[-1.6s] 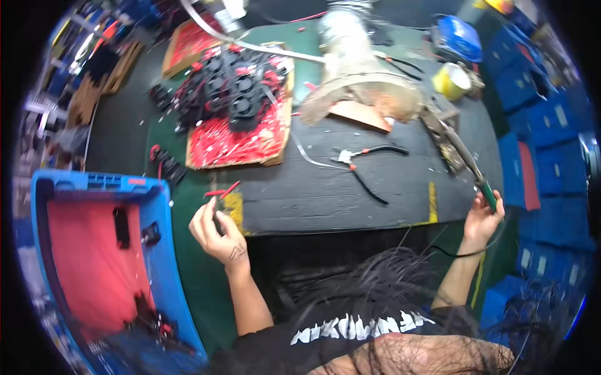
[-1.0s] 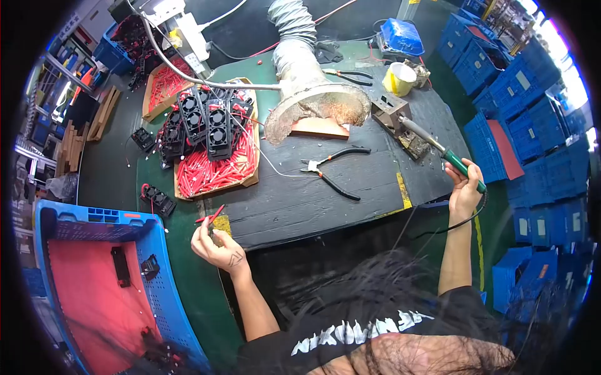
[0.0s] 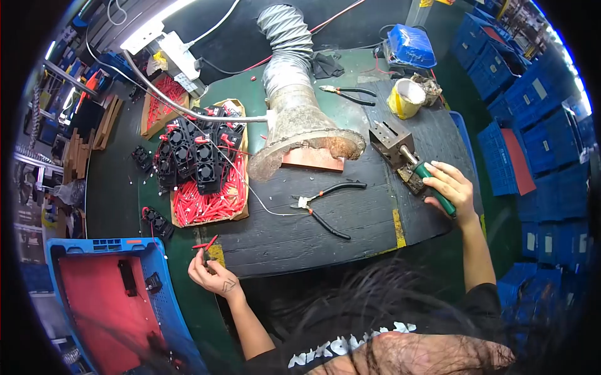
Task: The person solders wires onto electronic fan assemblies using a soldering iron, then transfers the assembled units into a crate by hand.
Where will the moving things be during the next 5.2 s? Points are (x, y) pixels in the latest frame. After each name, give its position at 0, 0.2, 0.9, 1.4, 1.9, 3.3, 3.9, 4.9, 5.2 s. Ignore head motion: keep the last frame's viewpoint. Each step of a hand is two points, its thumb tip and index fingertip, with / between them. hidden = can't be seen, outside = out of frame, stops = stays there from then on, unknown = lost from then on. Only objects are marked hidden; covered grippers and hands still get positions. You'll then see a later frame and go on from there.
bunch of black fan assemblies with red wires: (180, 150) (180, 150) (180, 150) (171, 154) (172, 157) (169, 158) (171, 161) (156, 159) (153, 159)
left hand: (207, 262)/(199, 254) (207, 264)/(199, 254) (150, 208)/(139, 201) (171, 164)/(161, 155) (180, 170)/(164, 156) (177, 167)/(153, 155) (179, 174)/(165, 150) (166, 172)/(156, 162) (161, 170)/(149, 164)
right hand: (428, 194)/(430, 180) (433, 192)/(430, 179) (454, 205)/(442, 189) (444, 207)/(437, 193) (443, 202)/(434, 190) (436, 201)/(428, 189) (436, 202)/(427, 189) (460, 216)/(453, 204) (461, 213)/(455, 202)

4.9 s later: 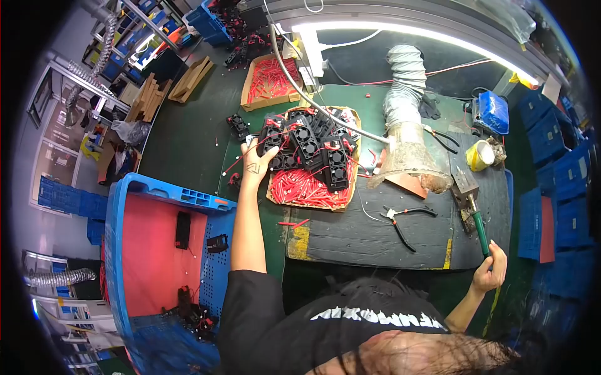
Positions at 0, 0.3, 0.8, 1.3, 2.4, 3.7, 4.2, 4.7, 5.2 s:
bunch of black fan assemblies with red wires: (272, 136) (269, 135) (254, 142) (243, 135) (236, 130) (212, 77) (347, 47) (575, 208) (547, 244)
left hand: (278, 150)/(266, 138) (273, 147)/(258, 138) (255, 151)/(246, 144) (252, 149)/(238, 136) (249, 141)/(234, 129) (222, 99)/(207, 76) (294, 88)/(284, 31) (574, 230)/(574, 195) (543, 254)/(551, 242)
right hand: (495, 254)/(493, 245) (496, 253)/(495, 244) (491, 244)/(489, 235) (494, 249)/(493, 242) (497, 252)/(496, 244) (495, 253)/(494, 243) (498, 264)/(498, 256) (491, 328)/(495, 323) (479, 355)/(484, 351)

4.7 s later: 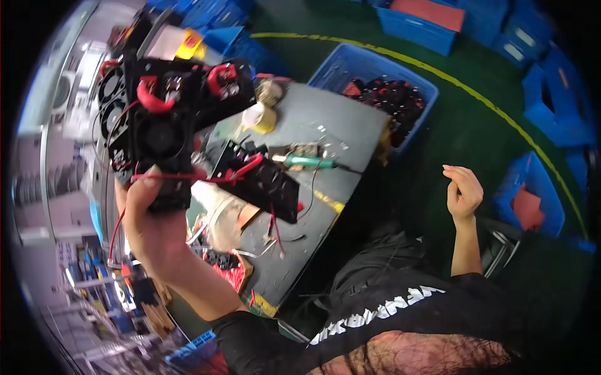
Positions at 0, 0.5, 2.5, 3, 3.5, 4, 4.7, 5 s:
bunch of black fan assemblies with red wires: (169, 112) (389, 36) hidden hidden hidden hidden hidden hidden
stack of black fan assemblies with red wires: (222, 310) (222, 310) (222, 310) (222, 310) (215, 304) (203, 282) (194, 292) (187, 267)
left hand: (144, 179)/(148, 135) (396, 49)/(385, 31) (228, 339)/(226, 332) (222, 329)/(221, 327) (223, 301)/(215, 313) (201, 272)/(202, 283) (190, 290)/(189, 287) (181, 264)/(183, 261)
right hand: (457, 178)/(450, 171) (504, 191)/(502, 181) (399, 121)/(394, 122) (418, 146)/(420, 151) (431, 169)/(432, 174) (419, 163)/(419, 164) (419, 167)/(417, 171) (416, 168)/(415, 172)

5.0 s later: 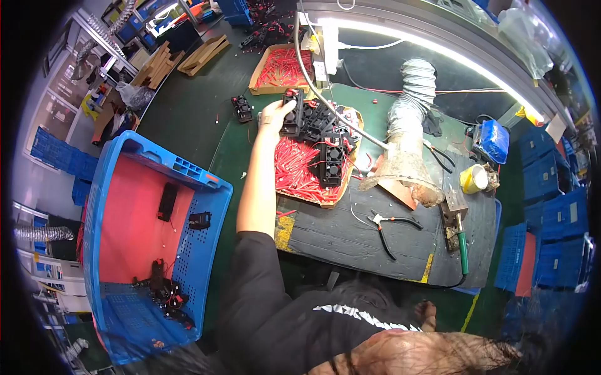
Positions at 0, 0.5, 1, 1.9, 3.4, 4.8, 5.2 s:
stack of black fan assemblies with red wires: (292, 112) (303, 120) (273, 107) (306, 120) (249, 216) (240, 210) (238, 208)
bunch of black fan assemblies with red wires: (331, 150) (331, 150) (331, 150) (331, 150) (325, 158) (322, 138) (298, 102)
left hand: (295, 103)/(296, 102) (314, 123)/(311, 119) (279, 98)/(279, 99) (298, 135)/(309, 111) (232, 236)/(244, 196) (228, 229)/(241, 194) (226, 226)/(237, 195)
right hand: (427, 300)/(422, 300) (418, 314)/(414, 314) (424, 310)/(420, 308) (418, 317)/(414, 316) (327, 184)/(299, 158) (315, 157)/(309, 135) (275, 112)/(283, 110)

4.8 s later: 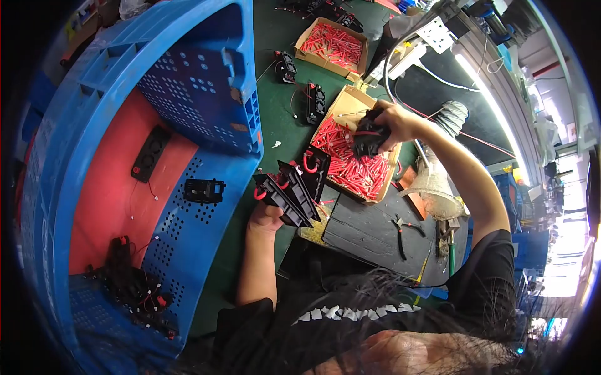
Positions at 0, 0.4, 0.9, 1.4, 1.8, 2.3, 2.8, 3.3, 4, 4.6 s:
stack of black fan assemblies with red wires: (293, 190) (285, 187) (285, 186) (267, 216) (198, 269) (292, 265) (371, 251) (421, 239) (456, 310) (454, 316)
bunch of black fan assemblies with red wires: (370, 134) (365, 91) (397, 72) (449, 202) (473, 289) (440, 312) (424, 282) hidden hidden hidden
left hand: (280, 214)/(291, 169) (271, 208)/(281, 168) (266, 208)/(278, 168) (240, 247)/(261, 210) (236, 272)/(212, 212) (386, 249)/(375, 209) (413, 250)/(400, 218) (415, 249)/(405, 218) (453, 322)/(453, 306) (443, 330)/(460, 311)
right hand: (385, 155)/(377, 130) (371, 97)/(367, 95) (420, 72)/(402, 65) (494, 231)/(477, 203) (492, 311)/(492, 289) (452, 327)/(449, 321) (435, 284)/(430, 284) (418, 293)/(421, 290) (450, 331)/(452, 313) (450, 332)/(450, 310)

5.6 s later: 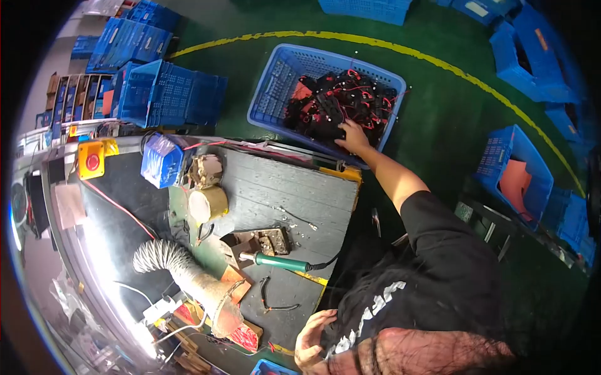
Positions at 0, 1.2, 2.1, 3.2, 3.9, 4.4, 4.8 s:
black dual-fan assembly: hidden (203, 303) (246, 350) (348, 115) hidden hidden hidden
left hand: (318, 339)/(324, 319) (210, 316)/(203, 316) (248, 367)/(243, 360) (259, 354)/(250, 346) outside outside outside
right hand: (337, 140)/(340, 125) (434, 129)/(427, 122) (269, 347)/(267, 343) (347, 115)/(349, 115) (419, 188)/(418, 191) (427, 139)/(421, 138) (371, 97)/(352, 96)

